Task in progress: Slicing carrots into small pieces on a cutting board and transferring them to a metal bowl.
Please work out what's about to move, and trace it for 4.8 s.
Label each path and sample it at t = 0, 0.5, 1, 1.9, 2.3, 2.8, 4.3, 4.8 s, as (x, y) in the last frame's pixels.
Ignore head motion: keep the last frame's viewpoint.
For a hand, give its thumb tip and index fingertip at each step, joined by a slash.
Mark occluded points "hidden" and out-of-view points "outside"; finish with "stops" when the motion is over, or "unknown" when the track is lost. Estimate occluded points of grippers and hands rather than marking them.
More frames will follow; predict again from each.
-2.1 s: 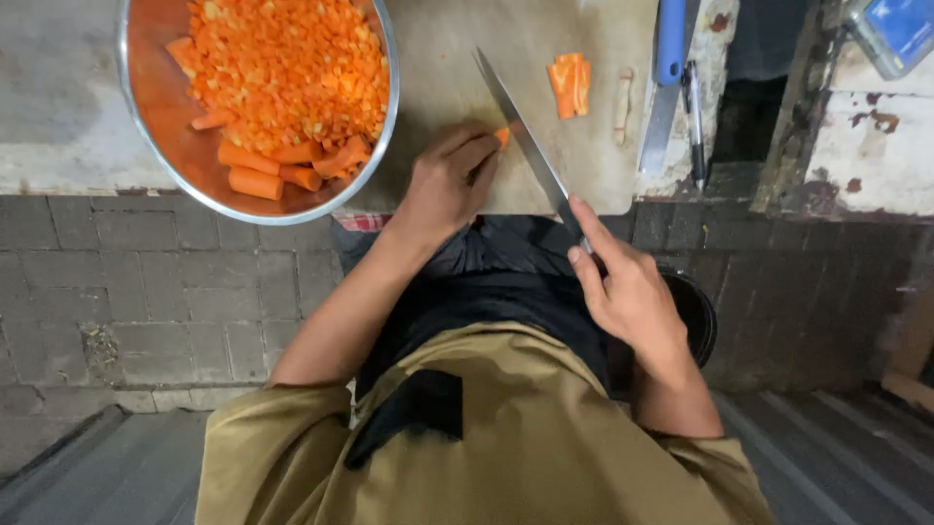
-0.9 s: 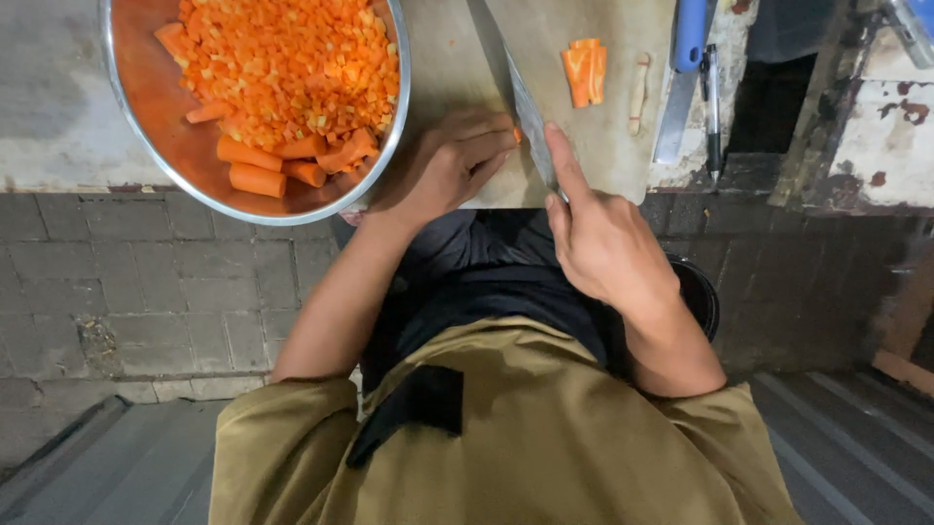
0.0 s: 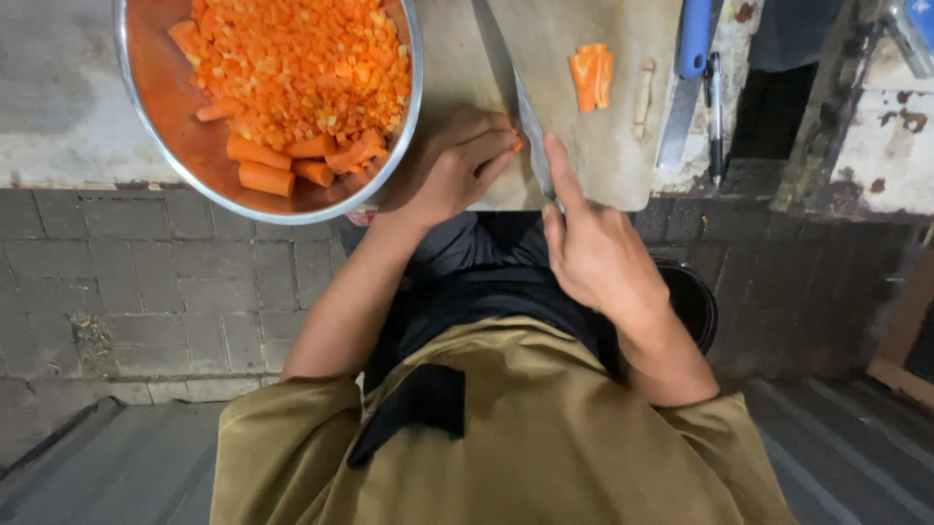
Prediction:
large kitchen knife: (534, 143) (527, 132) (522, 125) (525, 136) (600, 214) (617, 207) (613, 168) (734, 110)
bunch of cut carrot strips: (515, 140) (518, 141) (534, 147) (559, 156) (547, 148) (534, 139) hidden hidden
carrot slice: (582, 80) (582, 80) (582, 80) (582, 80) (582, 80) (582, 80) (582, 80) (590, 63)
left hand: (514, 149)/(521, 143) (519, 147)/(524, 144) (520, 148)/(524, 147) (554, 198)/(597, 176) (530, 156)/(569, 138) (504, 111)/(502, 61) unknown
right hand: (555, 211)/(549, 139) (544, 192)/(538, 114) (532, 202)/(531, 130) (577, 238)/(604, 214) (646, 296)/(677, 262) (649, 285)/(651, 245) (619, 283)/(640, 238) (669, 252)/(718, 207)

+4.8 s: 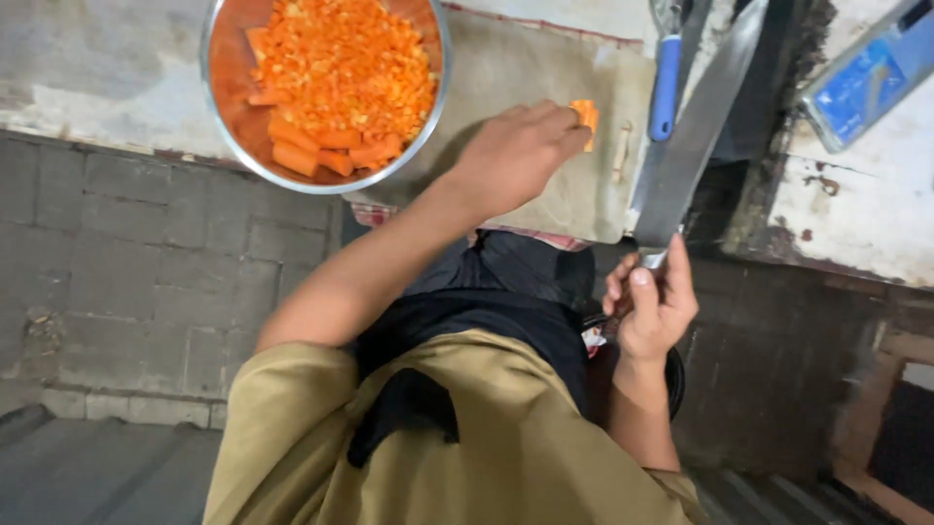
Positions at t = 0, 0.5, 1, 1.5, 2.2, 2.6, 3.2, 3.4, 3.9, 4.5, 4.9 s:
large kitchen knife: (689, 157) (647, 184) (546, 178) (543, 189) (539, 176) (527, 168) (540, 179) (529, 170) (533, 154) (573, 183) (568, 184)
carrot slice: (579, 117) (560, 155) (524, 182) (525, 188) (519, 181) (519, 180) (518, 185) (517, 176) (518, 180) (515, 176) (523, 180)
left hand: (560, 152)/(576, 135) (555, 153)/(566, 149) (528, 184)/(532, 179) (519, 173)/(536, 166) (524, 168)/(525, 162) (524, 165)/(525, 162) (520, 175)/(520, 170) (520, 165)/(522, 162) (521, 168)/(518, 161) (515, 187)/(526, 151) (517, 181)/(531, 171)
right hand: (638, 273)/(678, 237) (618, 280)/(647, 242) (570, 259)/(570, 211) (574, 265)/(567, 221) (561, 228)/(553, 177) (548, 237)/(544, 189) (558, 231)/(550, 178) (548, 236)/(546, 181) (559, 223)/(560, 170) (580, 256)/(601, 208) (580, 254)/(593, 205)

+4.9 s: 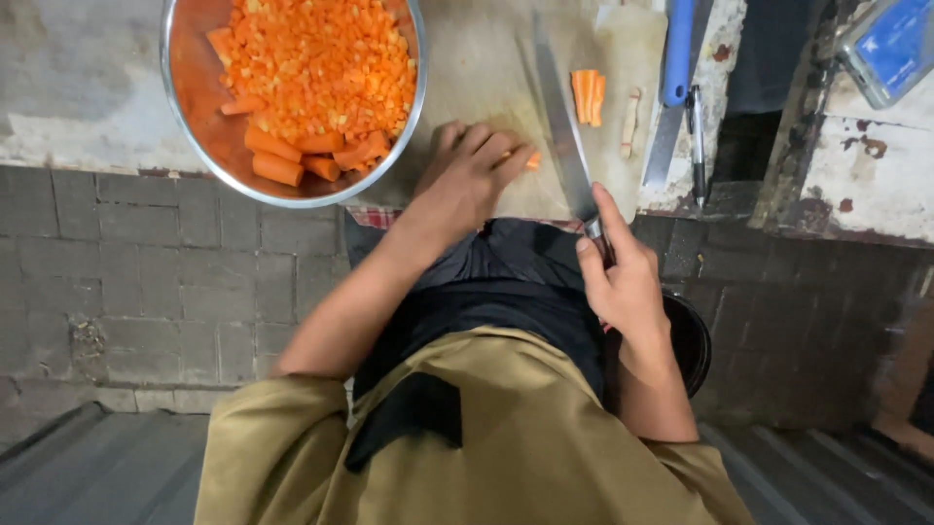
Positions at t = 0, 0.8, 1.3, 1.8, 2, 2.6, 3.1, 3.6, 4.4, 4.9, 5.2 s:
large kitchen knife: (572, 163) (543, 144) (539, 135) (540, 131) (533, 135) (530, 135) (522, 122) (515, 117) (517, 128) (502, 114) (509, 136)
carrot slice: (525, 157) (519, 154) (519, 135) (518, 136) (517, 138) (511, 143) (510, 143) (509, 147) (505, 148) stops
left hand: (516, 165)/(530, 153) (512, 167)/(520, 160) (509, 147)/(515, 145) (513, 147)/(519, 144) (515, 148)/(522, 145) (510, 156)/(509, 141) (509, 154)/(504, 153) (511, 157)/(508, 158) (504, 163)/(508, 154) (503, 166)/(500, 161) (504, 165)/(501, 158)
right hand: (588, 239)/(601, 186) (566, 203)/(560, 152) (559, 203)/(555, 146) (558, 189)/(554, 126) (552, 209)/(551, 147) (550, 202)/(548, 135) (537, 181)/(536, 114) (527, 185)/(527, 119) (530, 183)/(526, 109) (515, 192)/(516, 125) (523, 201)/(523, 127)

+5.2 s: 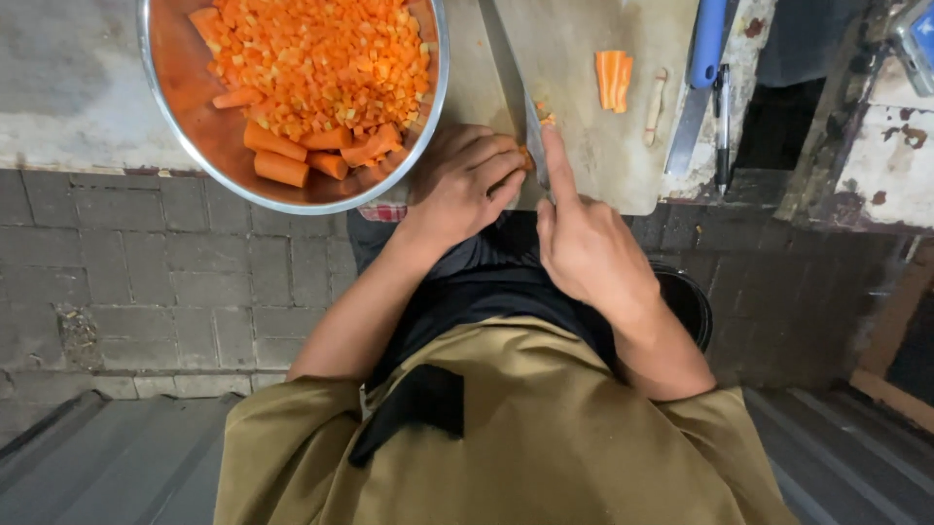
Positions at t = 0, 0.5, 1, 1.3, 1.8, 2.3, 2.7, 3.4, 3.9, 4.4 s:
large kitchen knife: (534, 139) (531, 132) (526, 132) (524, 129) (557, 127) (569, 176) (672, 250) (563, 203) (549, 185) (628, 141)
carrot slice: (525, 156) (523, 156) (541, 120) (543, 123) (561, 165) (548, 159) (540, 155) hidden hidden hidden
left hand: (529, 169)/(525, 161) (525, 170)/(526, 159) (523, 165)/(522, 160) (527, 164)/(525, 153) (540, 177)/(557, 156) (562, 170)/(599, 163) (561, 165)/(565, 109) (605, 112)/(562, 45) (554, 99)/(510, 46) (357, 2)/outside
right hand: (548, 208)/(549, 129) (543, 195)/(541, 118) (538, 211)/(542, 139) (532, 204)/(539, 130) (583, 224)/(616, 190) (596, 269)/(630, 238) (693, 320)/(732, 284) (571, 251)/(578, 203) (534, 274)/(558, 217) (603, 266)/(641, 216)

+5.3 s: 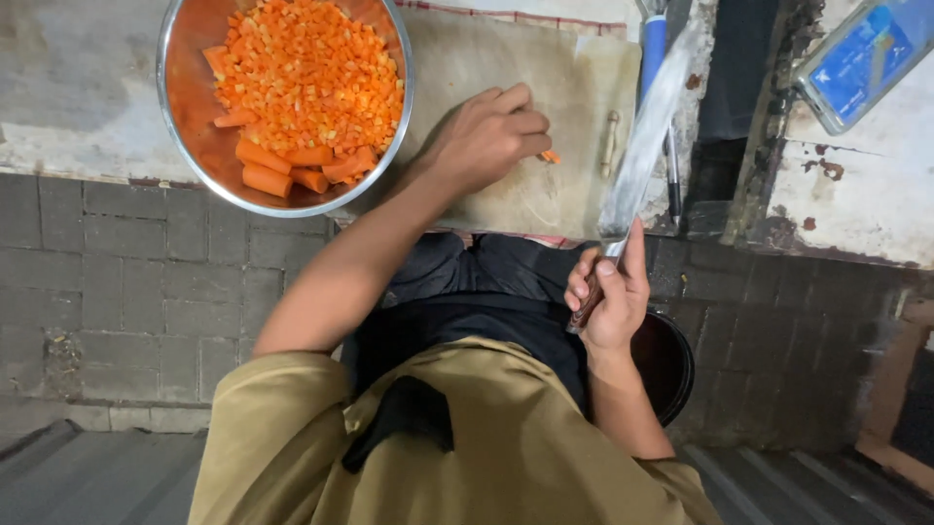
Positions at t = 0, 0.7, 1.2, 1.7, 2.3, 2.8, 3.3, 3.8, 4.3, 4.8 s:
large kitchen knife: (633, 175) (566, 195) (528, 190) (528, 196) (509, 161) (518, 189) (522, 192) (535, 190) (548, 196) (552, 177)
carrot slice: (546, 153) (503, 166) (501, 156) (502, 144) (495, 149) (491, 132) (493, 121) (487, 151) (494, 167) (495, 145)
left hand: (539, 143)/(545, 146) (508, 183)/(504, 175) (511, 167)/(507, 165) (507, 159)/(506, 156) (500, 160)/(499, 154) (495, 151)/(492, 156) (502, 151)/(501, 150) (489, 159)/(484, 138) (494, 174)/(495, 150) (506, 142)/(499, 122)
right hand: (601, 264)/(640, 220) (572, 266)/(582, 217) (553, 270)/(549, 225) (563, 261)/(549, 222) (544, 220)/(526, 186) (555, 260)/(539, 221) (549, 234)/(531, 200) (578, 252)/(562, 214) (588, 255)/(568, 215) (589, 242)/(566, 198)

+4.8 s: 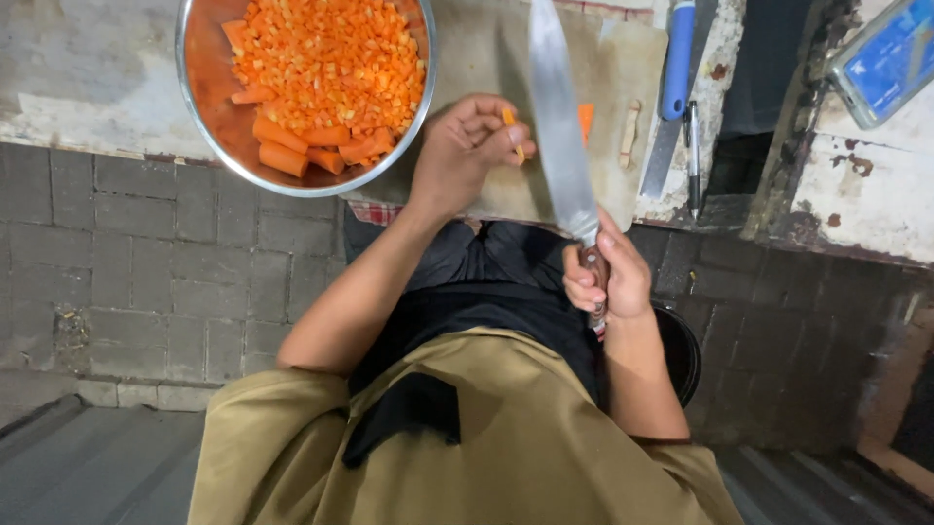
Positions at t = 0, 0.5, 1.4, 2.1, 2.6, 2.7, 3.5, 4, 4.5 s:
large kitchen knife: (569, 168) (573, 194) (545, 195) (543, 155) (531, 137) (529, 138) (525, 131) (532, 146) (526, 130)
carrot slice: (514, 134) (514, 150) (511, 168) (517, 162) stops
left hand: (525, 131)/(518, 111) (506, 139)/(510, 135) (503, 181)/(506, 157) (509, 173)/(516, 170) (510, 173)/(517, 166) (511, 182)/(518, 169) (514, 180)/(521, 170) stops
right hand: (604, 235)/(582, 190) (584, 262)/(583, 222) (571, 266)/(565, 225) (568, 219)/(563, 159) (545, 209)/(545, 155) (547, 199)/(545, 140) (540, 190)/(541, 132) (551, 216)/(553, 158) (541, 181)/(539, 120)

